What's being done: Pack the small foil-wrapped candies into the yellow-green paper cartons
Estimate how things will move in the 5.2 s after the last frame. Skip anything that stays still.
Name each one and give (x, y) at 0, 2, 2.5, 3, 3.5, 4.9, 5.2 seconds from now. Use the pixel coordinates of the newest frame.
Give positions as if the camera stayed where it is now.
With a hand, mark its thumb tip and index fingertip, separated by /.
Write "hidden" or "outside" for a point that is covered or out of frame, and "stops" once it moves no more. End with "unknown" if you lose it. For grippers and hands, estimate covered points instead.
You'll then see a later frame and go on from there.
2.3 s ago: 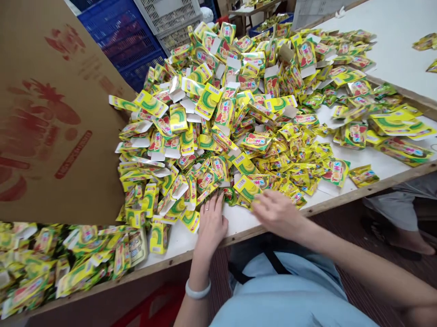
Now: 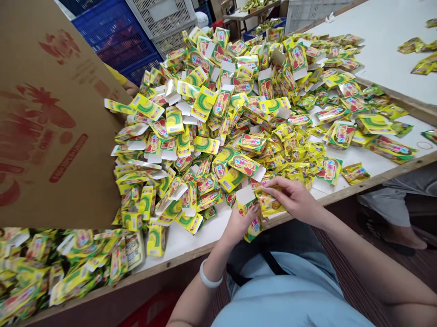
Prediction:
yellow-green paper carton: (250, 218) (343, 139) (360, 135) (360, 135) (360, 135) hidden hidden
yellow-green paper carton: hidden (262, 184) (262, 184) (260, 195) (258, 209) (257, 220) (257, 231)
bunch of foil-wrapped candies: hidden hidden (291, 194) (248, 211) (287, 193) (263, 213) hidden
left hand: (260, 205)/(263, 201) (238, 200)/(231, 191) (234, 199)/(230, 200) (238, 205)/(242, 209) (256, 216)/(262, 203) (274, 235)/(261, 194) (272, 248)/(270, 212)
right hand: (266, 190)/(264, 192) (332, 155)/(331, 152) (292, 192)/(299, 192) (250, 209)/(256, 207) (285, 197)/(281, 195) (274, 212)/(258, 213) (272, 220)/(267, 224)

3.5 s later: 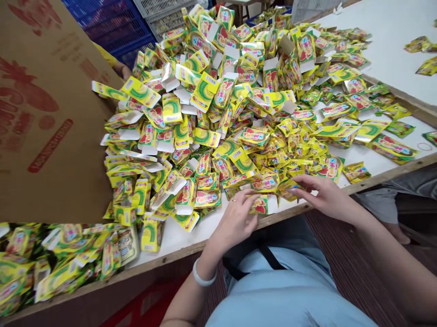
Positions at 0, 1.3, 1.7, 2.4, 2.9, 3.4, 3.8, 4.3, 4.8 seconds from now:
yellow-green paper carton: (258, 205) (259, 217) (259, 229) (323, 182) (368, 149) stops
yellow-green paper carton: hidden (242, 202) (242, 202) (249, 198) (246, 215) (246, 215) (246, 215) (249, 208) (255, 217)
bunch of foil-wrapped candies: (290, 190) (265, 211) hidden hidden hidden hidden hidden hidden hidden
bunch of foil-wrapped candies: hidden hidden hidden hidden (264, 193) (258, 203) (248, 194) (277, 188) (266, 195)
left hand: (257, 213)/(263, 199) (276, 232)/(263, 191) (273, 245)/(271, 209) (252, 206)/(248, 187) (237, 194)/(229, 185) (244, 188)/(246, 194) (246, 191)/(251, 190) (253, 214)/(245, 203) (275, 222)/(264, 197)
right hand: (287, 194)/(283, 193) (277, 210)/(261, 210) (274, 217)/(270, 222) unknown

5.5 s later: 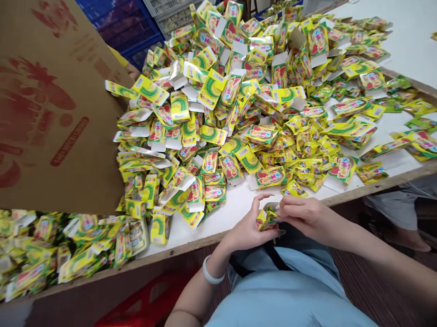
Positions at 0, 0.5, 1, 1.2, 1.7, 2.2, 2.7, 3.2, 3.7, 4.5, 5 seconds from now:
yellow-green paper carton: (268, 218) (343, 144) (427, 120) (427, 120) (427, 120) hidden hidden hidden hidden hidden hidden
yellow-green paper carton: hidden hidden hidden hidden (222, 199) (227, 197) (245, 202) (254, 220) (258, 222) (260, 227) (262, 222)
bunch of foil-wrapped candies: hidden hidden (305, 173) (312, 178) (256, 212) (278, 201) (270, 202) (260, 200) (266, 214) hidden hidden
left hand: (282, 235)/(273, 197) (231, 215)/(228, 201) (216, 204)/(216, 203) (225, 198)/(221, 200) (261, 218)/(245, 210) (232, 206)/(225, 190) (250, 218)/(231, 184) (274, 233)/(265, 226) (277, 238)/(272, 219) (276, 249)/(267, 235) (268, 242)/(258, 206)
right hand: (281, 215)/(283, 227) (363, 155)/(359, 157) (300, 176)/(306, 171) (307, 168)/(314, 173) (264, 207)/(266, 204) (277, 206)/(272, 208) (267, 205)/(263, 205) (268, 206)/(263, 201) (273, 217)/(260, 219) (272, 217)/(266, 224) (272, 230)/(273, 240)

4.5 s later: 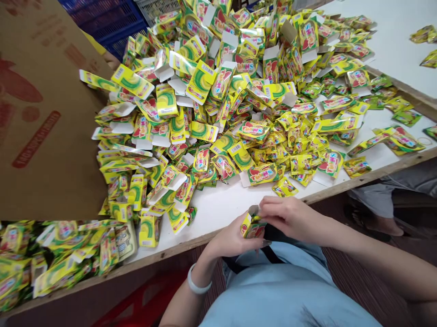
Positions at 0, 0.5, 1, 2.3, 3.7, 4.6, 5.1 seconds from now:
yellow-green paper carton: (253, 225) (254, 220) hidden (435, 104) (435, 104) hidden hidden
yellow-green paper carton: (261, 174) (261, 174) (261, 174) (265, 174) (263, 216) hidden hidden
bunch of foil-wrapped candies: hidden hidden hidden (294, 188) (269, 206) hidden hidden
left hand: (269, 245)/(260, 231) (261, 238)/(250, 204) (228, 214)/(221, 195) (258, 186)/(258, 168) (283, 237)/(270, 228) (274, 233)/(266, 197) (221, 193)/(221, 182)
right hand: (264, 214)/(259, 221) (265, 227)/(265, 236) unknown

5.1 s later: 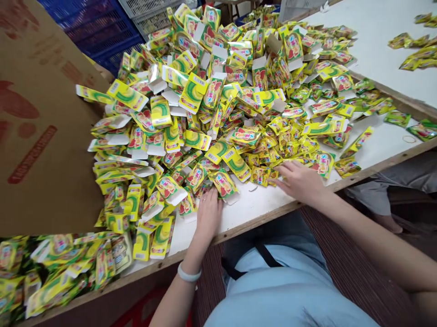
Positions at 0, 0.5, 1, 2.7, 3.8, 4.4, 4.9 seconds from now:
yellow-green paper carton: (224, 184) (224, 184) (224, 184) (248, 219) (359, 155) stops
bunch of foil-wrapped candies: hidden (266, 180) (241, 207) (255, 206) hidden hidden hidden
bunch of foil-wrapped candies: hidden hidden hidden hidden (269, 180) (244, 188) (256, 193)
left hand: (218, 199)/(218, 187) (223, 197)/(226, 196) (242, 209)/(244, 202) (268, 236)/(262, 198) (236, 188)/(239, 179) (235, 188)/(236, 191) (245, 193)/(252, 187)

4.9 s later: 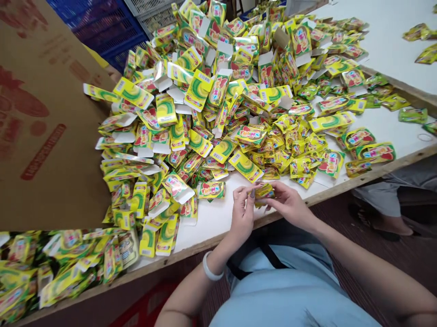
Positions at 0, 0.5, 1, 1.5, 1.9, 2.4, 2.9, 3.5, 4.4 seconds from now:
yellow-green paper carton: (246, 166) (247, 171) (253, 203) (259, 209) (264, 214) (384, 136) stops
yellow-green paper carton: (210, 190) (210, 190) (210, 190) (210, 190) (210, 190) (224, 197) (238, 211) (238, 211) (225, 199)
bunch of foil-wrapped candies: (262, 192) (293, 181) (261, 184) (263, 202) hidden hidden hidden hidden hidden
bunch of foil-wrapped candies: hidden hidden hidden hidden hidden hidden (262, 186) (240, 193) (244, 210)
left hand: (251, 191)/(258, 185) (247, 175)/(253, 166) (272, 207)/(264, 204) (271, 217)/(272, 205) (283, 229)/(281, 212) (220, 188)/(218, 180) (212, 196)/(214, 185) (240, 201)/(241, 188) (229, 194)/(238, 184)
right hand: (263, 199)/(258, 185) (289, 191)/(289, 192) (265, 191)/(257, 187) (269, 206)/(262, 209) (268, 220)/(270, 232) unknown

